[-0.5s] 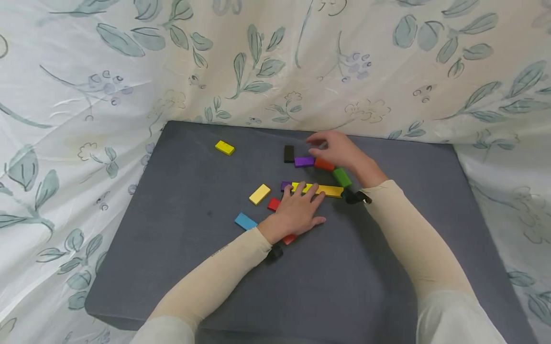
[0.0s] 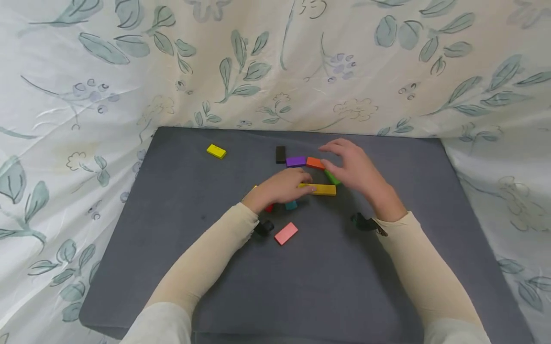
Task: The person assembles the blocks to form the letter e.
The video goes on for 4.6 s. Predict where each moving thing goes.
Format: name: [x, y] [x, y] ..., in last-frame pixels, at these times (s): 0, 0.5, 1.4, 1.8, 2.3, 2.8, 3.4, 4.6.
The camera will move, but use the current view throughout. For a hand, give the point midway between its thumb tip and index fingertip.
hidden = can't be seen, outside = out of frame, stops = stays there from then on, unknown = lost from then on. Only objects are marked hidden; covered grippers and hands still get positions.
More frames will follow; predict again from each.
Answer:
black block: [281, 154] [281, 155] [279, 153] [276, 159] [278, 166] [279, 167] stops
left hand: [315, 185] [279, 149] [279, 152] [276, 161] [278, 167] [280, 168] [280, 164] [259, 202]
right hand: [322, 158] [310, 188] [307, 200] [307, 200] [307, 202] stops

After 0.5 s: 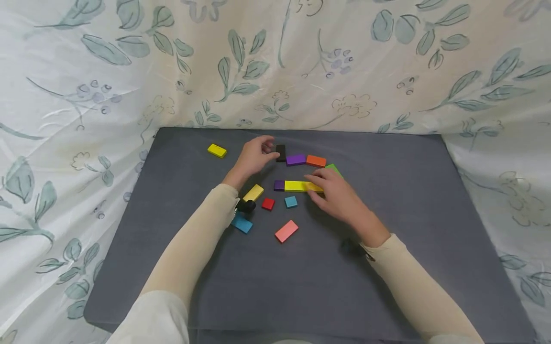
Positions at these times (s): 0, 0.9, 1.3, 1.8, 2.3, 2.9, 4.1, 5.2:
black block: [281, 153] [279, 151] [276, 157] [279, 164] stops
pale yellow block: [254, 193] [254, 193] [254, 193] [254, 193] [254, 193] [254, 193] [255, 199] [268, 187]
left hand: [279, 146] [279, 150] [276, 158] [278, 164] [280, 166] [280, 161] [259, 200] [273, 189]
right hand: [310, 185] [307, 196] [307, 197] [308, 198] stops

